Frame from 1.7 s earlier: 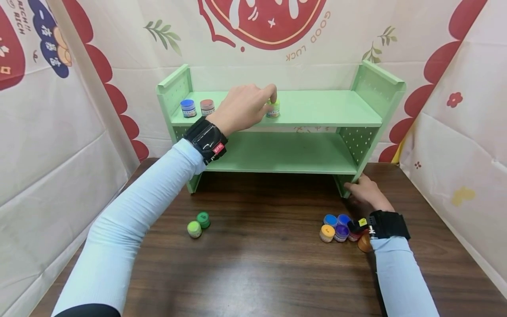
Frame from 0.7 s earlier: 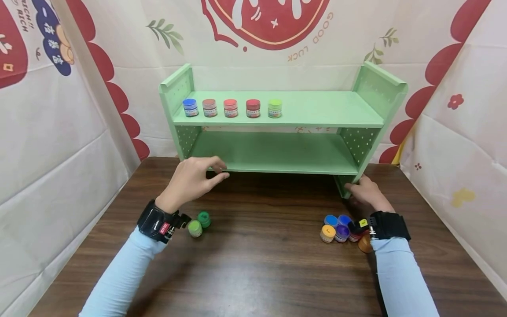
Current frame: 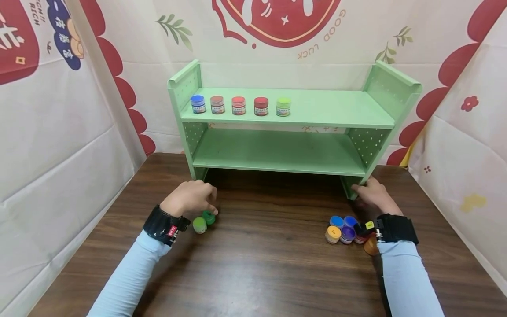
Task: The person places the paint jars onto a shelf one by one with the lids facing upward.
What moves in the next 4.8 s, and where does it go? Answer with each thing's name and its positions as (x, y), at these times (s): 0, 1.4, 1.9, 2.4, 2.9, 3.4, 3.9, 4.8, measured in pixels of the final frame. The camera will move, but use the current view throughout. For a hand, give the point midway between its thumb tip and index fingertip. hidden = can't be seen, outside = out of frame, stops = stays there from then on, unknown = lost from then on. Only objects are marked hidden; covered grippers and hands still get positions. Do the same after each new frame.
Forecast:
dark green paint jar: (209, 217) (221, 206) (223, 207) (224, 205) (229, 204) (251, 183) (290, 130) (304, 107)
left hand: (223, 208) (231, 204) (231, 205) (232, 201) (239, 202) (260, 181) (300, 130) (317, 103)

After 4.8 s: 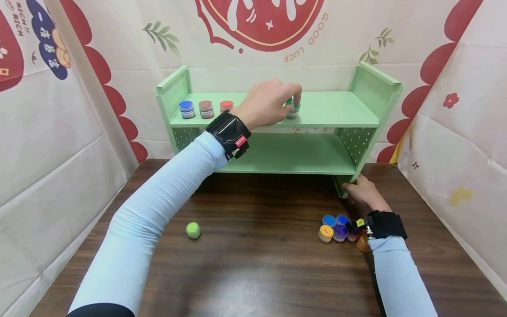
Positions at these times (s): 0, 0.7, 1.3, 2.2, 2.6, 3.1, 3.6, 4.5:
light green paint jar: (193, 230) (193, 230) (193, 230) (212, 223) (238, 213) (245, 211) (245, 209) (249, 209)
left hand: (303, 105) (301, 102) (243, 185) (218, 220) (246, 211) (255, 211) (254, 206) (259, 206)

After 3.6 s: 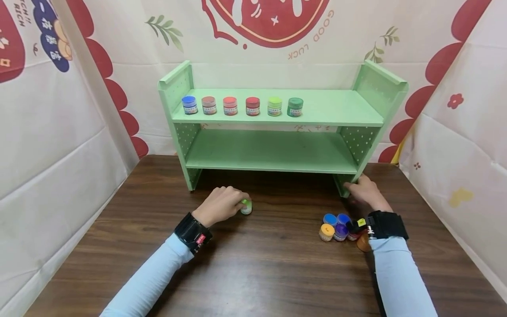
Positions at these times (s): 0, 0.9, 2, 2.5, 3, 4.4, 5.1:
light green paint jar: (246, 207) (251, 206) (314, 111) (318, 108) stops
left hand: (256, 204) (261, 204) (326, 110) (330, 104) (328, 101) (187, 133) (199, 172)
right hand: (355, 182) (356, 182) (356, 182) (356, 182) (356, 182) (355, 190) (347, 199)

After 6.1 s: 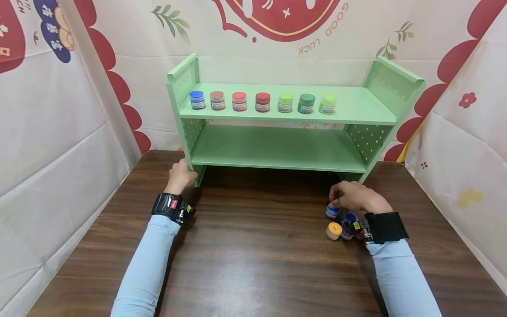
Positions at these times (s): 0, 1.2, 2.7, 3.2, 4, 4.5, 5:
blue paint jar: (333, 211) (331, 206) (350, 155) (347, 151) stops
right hand: (338, 205) (338, 203) (358, 154) (357, 153) (357, 151) (353, 144) (356, 184)

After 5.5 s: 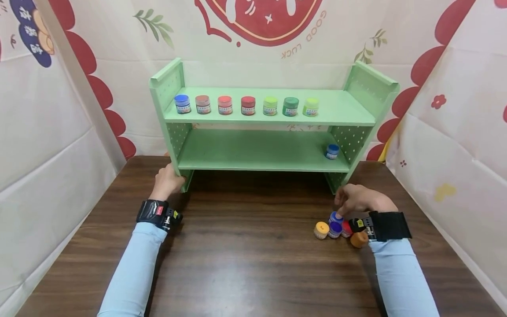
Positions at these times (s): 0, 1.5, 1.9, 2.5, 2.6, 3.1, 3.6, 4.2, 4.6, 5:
indigo blue paint jar: (336, 217) (328, 208) (328, 205) (328, 204) (329, 202) (325, 180) (320, 150) (316, 152) stops
right hand: (346, 210) (335, 207) (335, 202) (336, 199) (335, 197) (334, 176) (325, 148) (322, 149) stops

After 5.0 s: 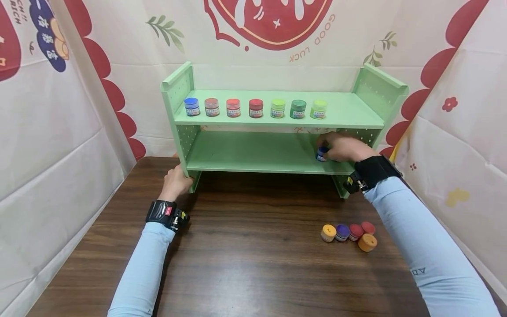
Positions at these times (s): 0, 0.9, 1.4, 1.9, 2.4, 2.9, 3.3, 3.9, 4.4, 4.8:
red paint jar: (368, 228) (368, 228) (369, 228) (357, 217) (352, 212) (343, 210) (343, 209) (341, 207) (334, 198) (317, 172)
right hand: (328, 153) (348, 188) (377, 217) (368, 211) (360, 212) (348, 207) (348, 208) (349, 203) (342, 197) (325, 170)

